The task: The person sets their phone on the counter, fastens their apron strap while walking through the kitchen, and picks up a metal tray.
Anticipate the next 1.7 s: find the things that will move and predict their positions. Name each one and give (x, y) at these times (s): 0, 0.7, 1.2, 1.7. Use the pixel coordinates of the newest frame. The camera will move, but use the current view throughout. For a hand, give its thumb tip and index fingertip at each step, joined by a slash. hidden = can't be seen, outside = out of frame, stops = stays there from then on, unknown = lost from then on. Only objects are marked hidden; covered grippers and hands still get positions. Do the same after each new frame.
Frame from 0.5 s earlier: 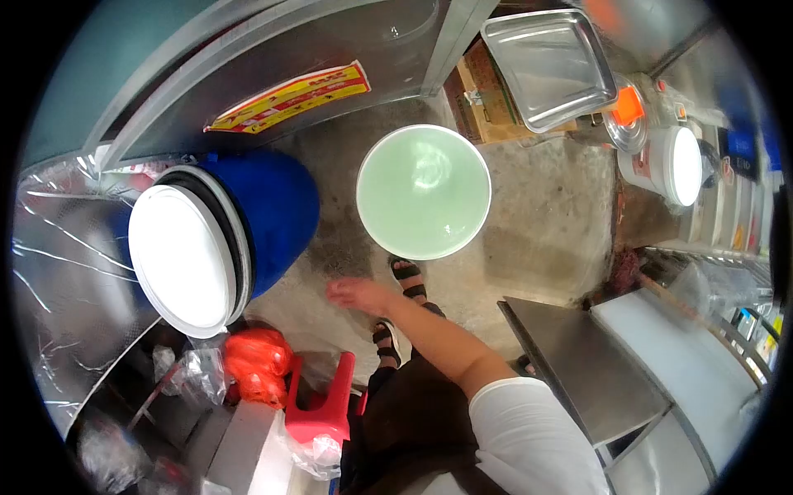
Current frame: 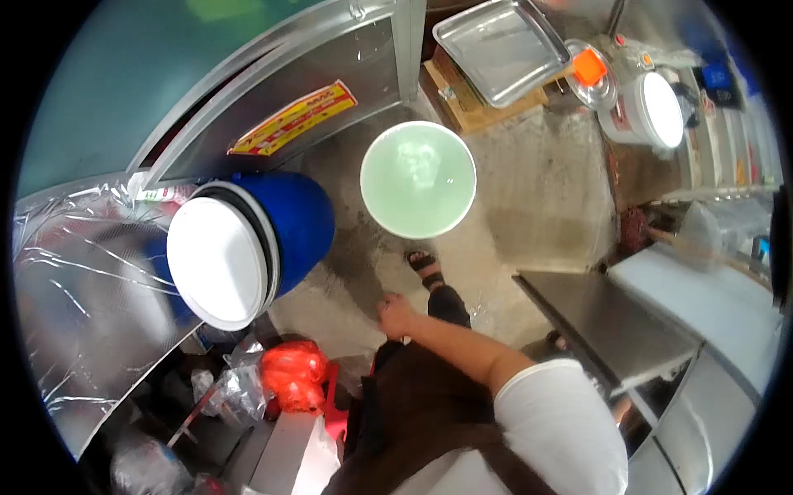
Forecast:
left hand: (347, 420)/(338, 413) (312, 400)/(302, 384) (384, 413)/(380, 388) (467, 451)/(464, 426)
right hand: (383, 327)/(381, 310) (456, 409)/(473, 400) (466, 444)/(469, 441) (487, 455)/(487, 451)

